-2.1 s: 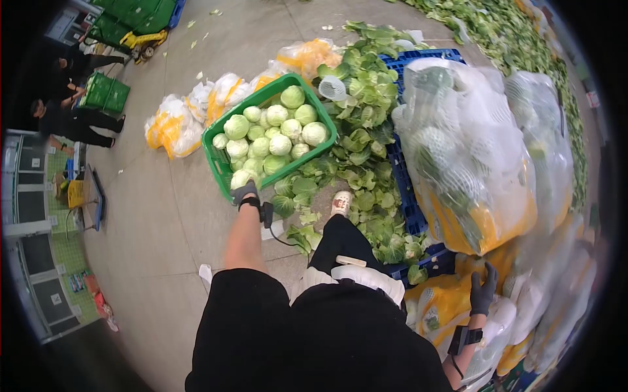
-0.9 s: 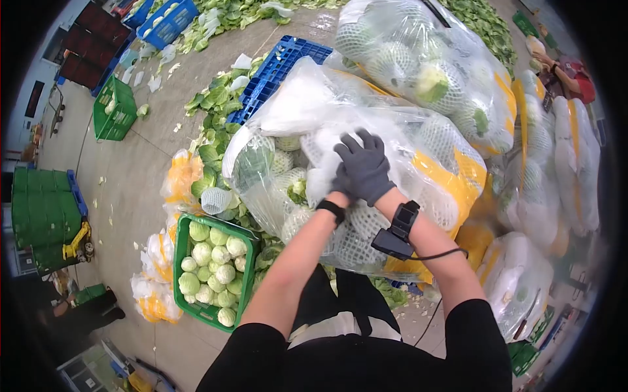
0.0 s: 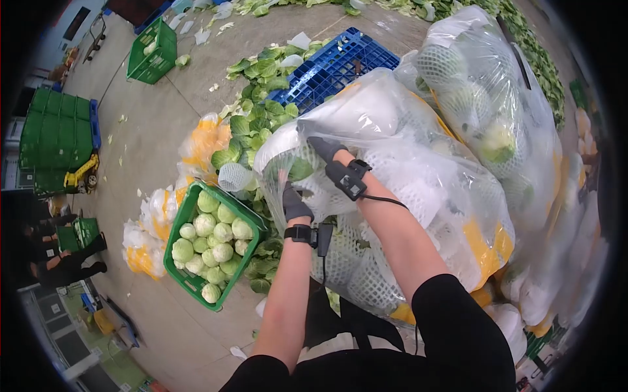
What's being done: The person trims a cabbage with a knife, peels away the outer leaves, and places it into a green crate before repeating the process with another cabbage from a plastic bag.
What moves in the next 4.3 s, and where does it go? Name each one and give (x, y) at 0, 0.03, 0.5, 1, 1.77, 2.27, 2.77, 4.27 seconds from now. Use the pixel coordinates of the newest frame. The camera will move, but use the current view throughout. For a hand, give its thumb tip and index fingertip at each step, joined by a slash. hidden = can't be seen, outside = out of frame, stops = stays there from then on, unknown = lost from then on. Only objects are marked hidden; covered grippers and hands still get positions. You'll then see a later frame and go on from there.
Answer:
large leafy green cabbage: (292, 165) (293, 168) (384, 223) (441, 298) (404, 335) (448, 314) hidden outside
white paper wrapper: (278, 143) (279, 145) (381, 194) (466, 241) (455, 243) stops
white foam net sleeve: (285, 169) (285, 171) (382, 247) (430, 286) (396, 308) (451, 266) (329, 158) hidden
left hand: (276, 176)/(285, 171) (278, 176)/(291, 170) (335, 191)/(347, 168) (440, 246)/(441, 200) (361, 287)/(353, 279) (417, 294)/(394, 251) (351, 187)/(349, 171) (164, 386)/(130, 324)
right hand: (302, 131)/(304, 123) (305, 136)/(308, 127) (418, 194)/(407, 181) (437, 260)/(428, 238) (419, 265)/(410, 227) (472, 235)/(444, 209) unknown

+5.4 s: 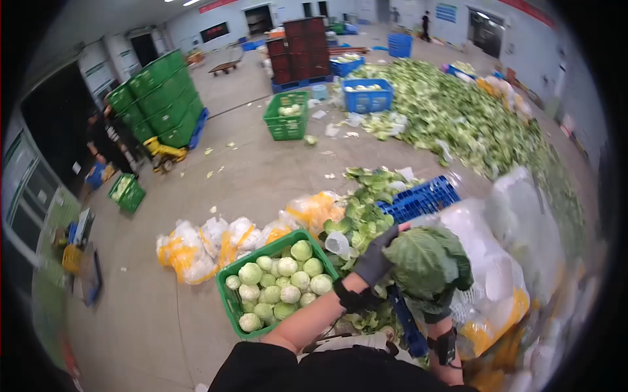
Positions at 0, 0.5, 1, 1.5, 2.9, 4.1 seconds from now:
large leafy green cabbage: (428, 263) (418, 255) (414, 259) (418, 273) (418, 271) (418, 291)
left hand: (392, 246)/(397, 225) (394, 225)/(391, 228) (395, 253)/(415, 237) (384, 244)/(388, 240) (405, 244)/(414, 240) (402, 295)/(418, 270)
right hand: (436, 271)/(421, 261) (434, 271)/(429, 260) (438, 264)/(449, 243) (436, 289)/(424, 273) (430, 289)/(452, 253) (419, 311)/(441, 281)

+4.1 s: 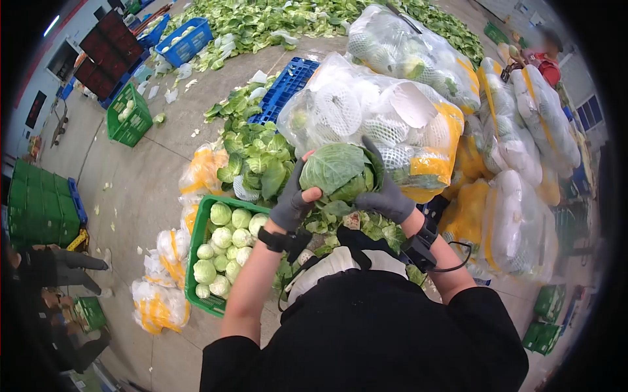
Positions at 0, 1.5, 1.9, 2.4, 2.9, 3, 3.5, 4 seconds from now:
large leafy green cabbage: (338, 173) (339, 154) (343, 155) (324, 167) (339, 143) (333, 141) (338, 149) (326, 130)
left hand: (321, 191)/(322, 151) (322, 149)/(309, 128) (285, 144)/(294, 150) (299, 151)/(301, 142) (269, 130)/(289, 140) (300, 133)/(315, 137) (299, 183)/(300, 156) (321, 157)/(304, 120)
right hand: (356, 194)/(357, 147) (358, 156)/(357, 138) (359, 164)/(356, 143) (332, 193)/(344, 121) (368, 134)/(342, 134) (357, 135)/(342, 134) (357, 135)/(351, 131) (346, 145)/(356, 114)

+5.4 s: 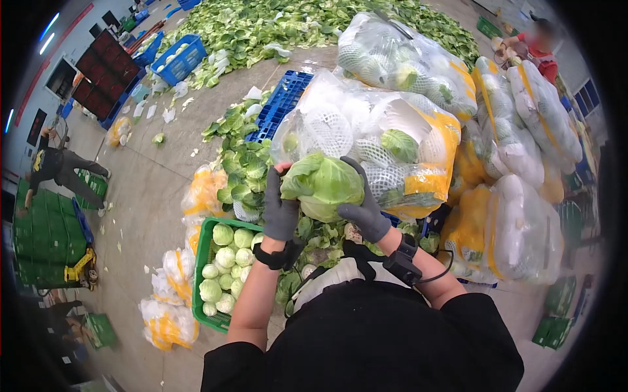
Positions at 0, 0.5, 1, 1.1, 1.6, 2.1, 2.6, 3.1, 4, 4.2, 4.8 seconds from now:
large leafy green cabbage: (328, 188) (331, 191) (333, 188) (332, 185) (336, 176) (351, 179) (337, 166) (342, 175) (375, 160) (393, 144) (397, 226)
left hand: (303, 189)/(289, 160) (292, 178)/(286, 175) (270, 167)/(276, 170) (289, 173)/(285, 155) (290, 166)/(292, 158) (265, 177)/(269, 176) (329, 195)/(308, 148) (326, 184)/(315, 155) (345, 213)/(347, 207) (309, 197)/(295, 182) (380, 253)/(382, 197)
right hand: (339, 211)/(342, 160) (351, 203)/(339, 173) (367, 183)/(336, 173) (360, 179)/(338, 168) (339, 197)/(355, 151) (372, 199)/(357, 162) (360, 181)/(352, 146) (331, 223)/(368, 155) (410, 165)/(376, 146) (425, 151)/(391, 130) (443, 246)/(446, 214)

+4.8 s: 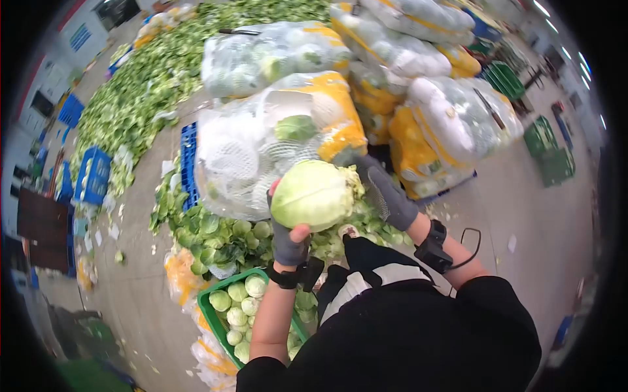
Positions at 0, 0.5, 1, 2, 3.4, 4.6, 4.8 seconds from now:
large leafy green cabbage: (312, 196) (435, 180) (483, 128) (497, 132) (499, 135) (492, 139) (490, 139)
knife with brown handle: (490, 109) (490, 109) (486, 108) (509, 127) (504, 140) (491, 140) (490, 148)
left hand: (310, 228)/(288, 182) (446, 202)/(423, 156) (488, 144)/(478, 118) (500, 144)/(489, 116) (501, 150)/(500, 130) (492, 151)/(490, 127) (490, 152)/(487, 127)
right hand: (364, 183)/(353, 155) (442, 181)/(434, 166) (493, 116)/(497, 118) (511, 146)/(508, 144) (504, 161)/(502, 164) (493, 158)/(493, 160) (490, 160)/(488, 161)

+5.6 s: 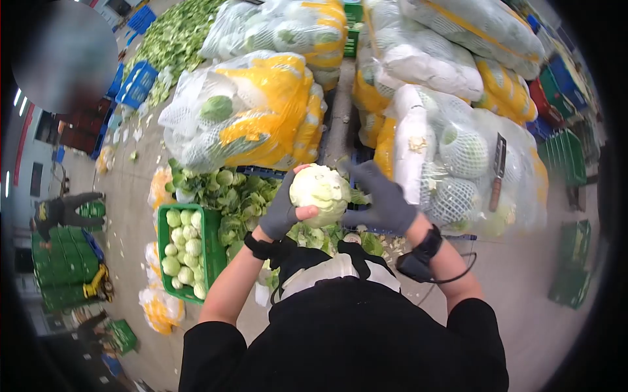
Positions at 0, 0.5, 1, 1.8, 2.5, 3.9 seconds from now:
large leafy green cabbage: (319, 195) (201, 234) (188, 251) hidden hidden hidden
left hand: (317, 212)/(314, 168) (200, 257)/(204, 209) (186, 252)/(185, 242) (188, 210)/(191, 205) (220, 112)/(219, 116) (182, 134)/(184, 139)
right hand: (352, 212)/(355, 161) (234, 197)/(236, 180) (231, 226)/(233, 217) (194, 154)/(196, 144) (201, 110)/(201, 103) (201, 127)/(204, 130)

